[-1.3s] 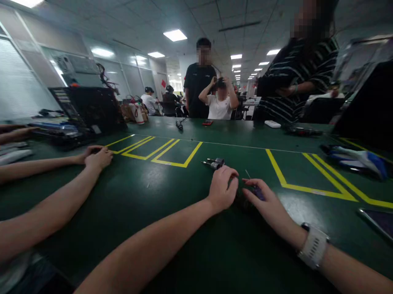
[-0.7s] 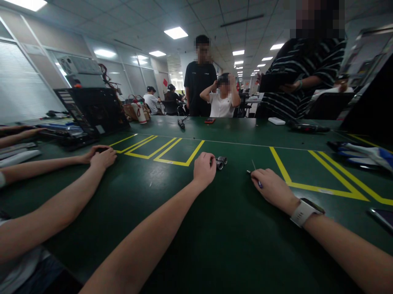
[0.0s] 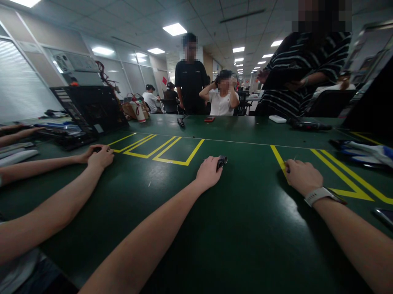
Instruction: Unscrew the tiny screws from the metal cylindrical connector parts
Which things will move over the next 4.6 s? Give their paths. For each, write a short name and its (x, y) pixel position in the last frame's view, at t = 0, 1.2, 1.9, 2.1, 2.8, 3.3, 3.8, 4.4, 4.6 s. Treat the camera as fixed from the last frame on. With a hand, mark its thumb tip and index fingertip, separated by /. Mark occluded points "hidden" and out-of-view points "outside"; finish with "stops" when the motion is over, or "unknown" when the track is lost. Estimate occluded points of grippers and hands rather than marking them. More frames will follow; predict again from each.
small purple-handled screwdriver: (289, 169) (308, 216) (303, 217) (288, 206) (297, 215) (297, 213) (295, 214) stops
metal cylindrical connector: (220, 164) (264, 196) (264, 202) (263, 198) (259, 193) (256, 190) (255, 190) (236, 177) (238, 175)
left hand: (221, 168)/(221, 160) (263, 205)/(259, 201) (255, 205)/(258, 207) (255, 203)/(256, 203) (254, 196)/(254, 197) (247, 192)/(249, 193) (243, 193)/(248, 192) (248, 194)/(250, 197) (251, 196)/(252, 199)
right hand: (283, 170)/(285, 166) (292, 207)/(286, 214) (284, 210)/(281, 220) (287, 202)/(282, 207) (283, 210)/(274, 211) (284, 209)/(277, 214) (282, 206)/(278, 213) (279, 207)/(276, 214) (277, 207)/(272, 210)

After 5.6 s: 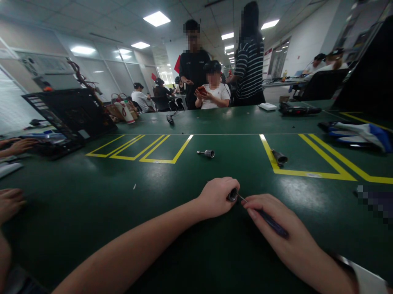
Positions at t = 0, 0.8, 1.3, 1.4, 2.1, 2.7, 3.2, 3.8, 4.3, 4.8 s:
small purple-handled screwdriver: (264, 216) (254, 196) (272, 203) (272, 206) (268, 200) (275, 208) (268, 213) (277, 215) (275, 211) (277, 209)
metal cylindrical connector: (232, 195) (232, 194) (234, 200) (234, 199) (230, 191) (230, 189) (233, 195) (209, 177) (233, 191) (233, 195)
left hand: (236, 197)/(236, 194) (238, 196)/(237, 196) (237, 200)/(239, 199) (238, 199)/(239, 199) (238, 194)/(236, 194) (230, 190)/(234, 190) (232, 192)/(235, 193) (232, 194)/(236, 194) (232, 194)/(235, 191) (235, 198)/(240, 194)
right hand: (251, 214)/(241, 212) (259, 191)/(254, 199) (256, 197)/(254, 201) (254, 201)/(252, 207) (257, 193)/(255, 202) (258, 201)/(252, 205) (250, 208)/(245, 212) (257, 206)/(255, 215) (259, 204)/(256, 212) (260, 199)/(258, 210)

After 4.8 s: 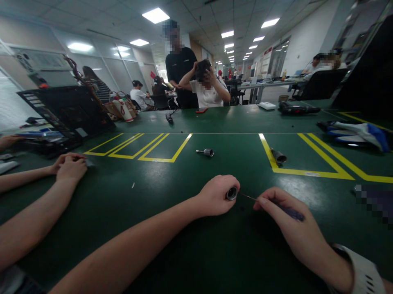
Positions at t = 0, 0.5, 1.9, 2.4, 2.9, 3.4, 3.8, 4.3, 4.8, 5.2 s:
small purple-handled screwdriver: (276, 207) (272, 215) (265, 199) (265, 198) (270, 201) (280, 201) (279, 200) (285, 198) (279, 193) (276, 193)
left hand: (234, 197)/(239, 193) (237, 199)/(239, 194) (236, 199)/(238, 200) (235, 196)/(237, 196) (235, 195)/(238, 196) (232, 193)/(236, 191) (238, 198)/(240, 193) (238, 198)/(239, 193) (249, 216)/(238, 195) (249, 218)/(240, 200)
right hand: (259, 197)/(257, 209) (255, 208)/(251, 211) (258, 193)/(257, 202) (258, 192)/(257, 200) (258, 194)/(258, 203) (262, 193)/(264, 203) (260, 192)/(262, 202) (270, 187)/(270, 193) (262, 184)/(258, 184) (260, 187)/(256, 189)

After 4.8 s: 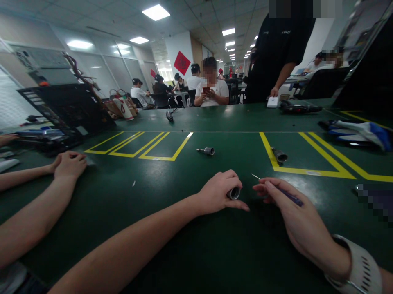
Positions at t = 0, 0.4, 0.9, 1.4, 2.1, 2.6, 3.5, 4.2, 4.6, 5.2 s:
small purple-handled screwdriver: (280, 191) (277, 192) (271, 193) (234, 193) (249, 154) (255, 160) (282, 183) (269, 194) (274, 201) (254, 191)
metal cylindrical connector: (234, 194) (235, 197) (237, 196) (224, 184) (241, 151) (244, 151) (254, 148) stops
metal cylindrical connector: (208, 151) (208, 151) (208, 151) (208, 151) (208, 151) (212, 151) (220, 179) (230, 195) stops
left hand: (249, 214)/(239, 193) (250, 216)/(241, 198) (254, 219)/(248, 189) (216, 160)/(219, 162) (200, 150)/(201, 150) (217, 152)/(212, 144) (233, 185)/(224, 182) (236, 196)/(233, 196) stops
right hand: (264, 183)/(258, 182) (261, 185)/(257, 187) (256, 191)/(252, 189) (227, 207)/(224, 192) (242, 158)/(242, 156) unknown

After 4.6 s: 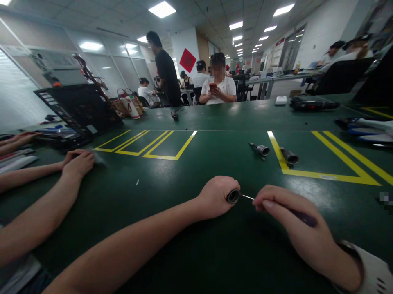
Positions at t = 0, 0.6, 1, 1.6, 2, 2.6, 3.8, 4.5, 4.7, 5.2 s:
small purple-handled screwdriver: (282, 210) (260, 197) (270, 199) (281, 198) (275, 188) (269, 201) (255, 192) (268, 197) (254, 194) (251, 194)
metal cylindrical connector: (233, 196) (232, 196) (231, 193) (228, 190) (228, 186) (224, 177) (227, 184) (231, 193) (230, 191) (229, 190)
left hand: (238, 198)/(237, 198) (238, 198)/(237, 198) (237, 196)/(236, 195) (237, 196)/(237, 193) (235, 192)/(233, 185) (226, 183)/(229, 179) (232, 187)/(231, 187) (232, 194)/(235, 193) (232, 193)/(234, 193) (232, 191)/(233, 191)
right hand: (261, 202)/(254, 212) (262, 192)/(257, 199) (265, 195)/(260, 202) (266, 194)/(260, 202) (262, 184)/(255, 183) (254, 198)/(246, 194) (260, 185)/(251, 193) (254, 189)/(247, 198) (256, 185)/(249, 194) (257, 187)/(251, 194)

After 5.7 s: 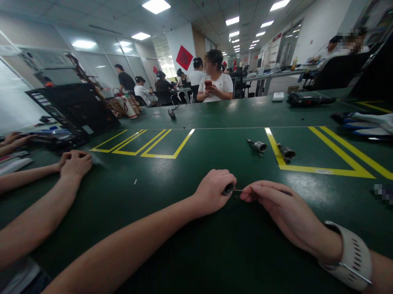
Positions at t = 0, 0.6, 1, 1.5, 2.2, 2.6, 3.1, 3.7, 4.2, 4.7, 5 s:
small purple-handled screwdriver: (249, 192) (254, 189) (274, 188) (281, 191) (277, 190) (279, 187) (266, 185) (263, 186) (263, 184) (283, 149) (285, 148)
metal cylindrical connector: (228, 189) (227, 187) (228, 187) (210, 172) (227, 184) (228, 186) (233, 193) (236, 195) (235, 190) (218, 176) (217, 176)
left hand: (230, 189)/(232, 190) (236, 190)/(231, 188) (237, 193)/(235, 187) (235, 200)/(236, 192) (228, 191)/(233, 185) (234, 193)/(235, 186) (241, 201)/(242, 195) (244, 207)/(247, 190) (245, 206)/(255, 202) (244, 205)/(248, 202) (244, 206)/(247, 202)
right hand: (250, 183)/(245, 192) (256, 181)/(250, 188) (269, 175)/(268, 184) (267, 176)/(267, 190) (265, 177)/(264, 192) (270, 176)/(266, 183) (251, 181)/(245, 178) (248, 185)/(243, 183) (250, 181)/(245, 177) (273, 153)/(273, 150) (277, 149)/(277, 150)

